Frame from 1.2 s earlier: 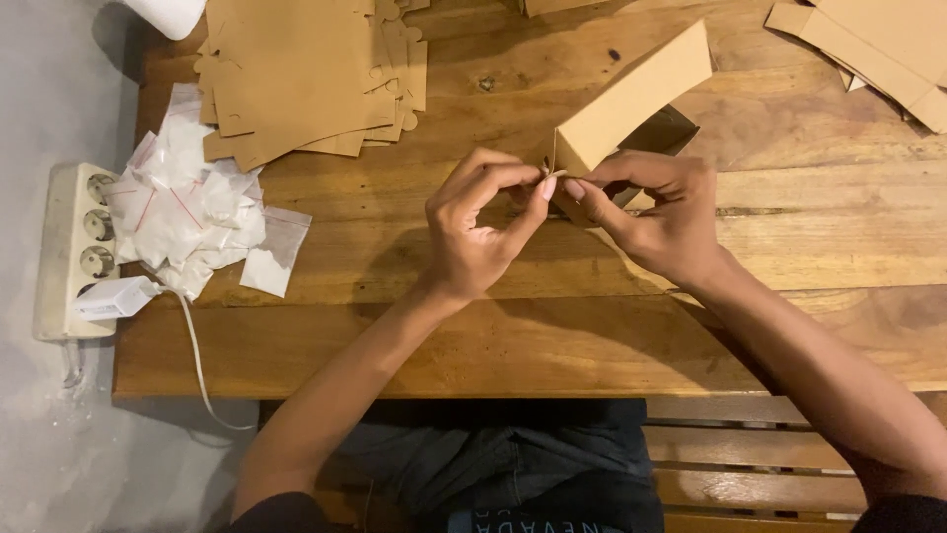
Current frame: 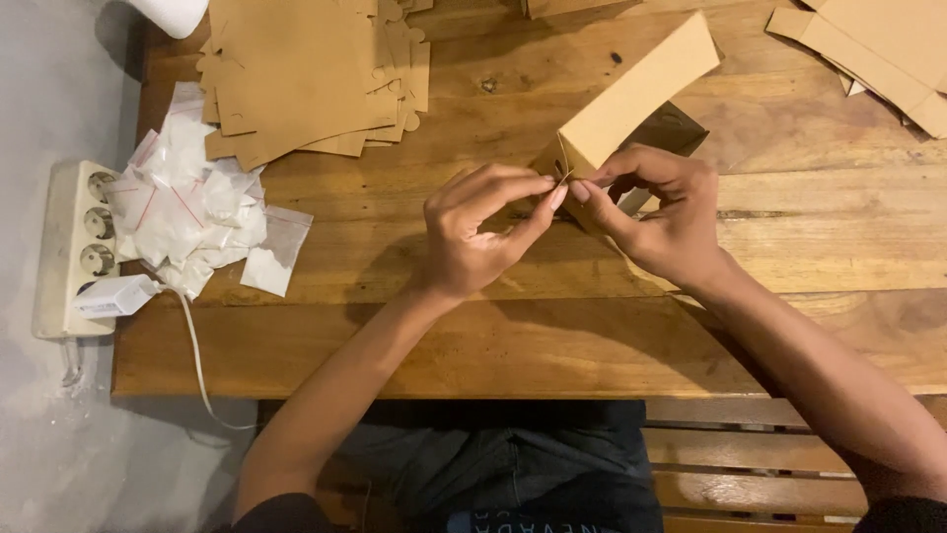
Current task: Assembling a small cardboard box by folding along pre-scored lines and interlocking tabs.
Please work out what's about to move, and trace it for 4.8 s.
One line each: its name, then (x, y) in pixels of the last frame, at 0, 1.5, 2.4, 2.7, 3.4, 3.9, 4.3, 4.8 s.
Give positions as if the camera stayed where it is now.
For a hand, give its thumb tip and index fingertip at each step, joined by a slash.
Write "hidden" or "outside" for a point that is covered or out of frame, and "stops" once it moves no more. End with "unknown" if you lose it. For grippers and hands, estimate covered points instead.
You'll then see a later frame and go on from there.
small brown cardboard box: (629, 126) (512, 148) (523, 140) (547, 144) (532, 157) (528, 179) (523, 204) (552, 200)
small zip bag with white contents: (275, 252) (275, 252) (275, 252) (278, 251) (286, 249) (303, 249) (364, 231) (566, 168)
left hand: (557, 197)/(560, 186) (422, 101)/(427, 95) (436, 106)/(435, 77) (334, 214)/(312, 216) (331, 267)/(308, 245) (324, 258)/(313, 253) (341, 198)/(360, 184) (558, 176)/(555, 141)
right hand: (576, 186)/(588, 182) (598, 182)/(628, 94) (627, 102)/(598, 115) (637, 106)/(618, 118) (615, 114)/(593, 125) (608, 126)/(603, 134) (604, 121)/(592, 128) (601, 163)/(593, 159)

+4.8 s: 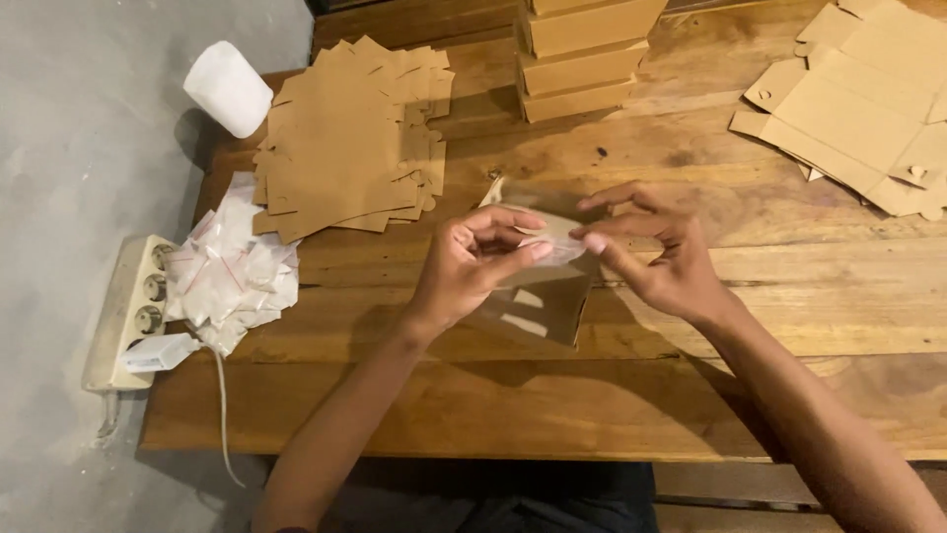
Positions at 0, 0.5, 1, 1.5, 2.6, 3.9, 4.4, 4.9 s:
small brown cardboard box: (542, 274) (542, 274) (542, 274) (538, 264) (584, 200) (537, 209) (563, 199) (578, 179)
small zip bag with white contents: (553, 244) (546, 264) (566, 249) (515, 298) (515, 298) hidden hidden hidden
left hand: (546, 251)/(543, 222) (532, 261)/(533, 251) (481, 238)/(486, 197) (448, 213)/(470, 185) (549, 325)/(463, 195) (546, 279)/(497, 200) (526, 260)/(476, 185) (551, 289)/(531, 204)
right hand: (582, 240)/(575, 237) (566, 256)/(568, 259) (584, 252)/(582, 251) (568, 252)/(559, 211) (658, 169)/(656, 141) (561, 270)/(558, 207) (609, 246)/(589, 202) (569, 227)/(546, 195)

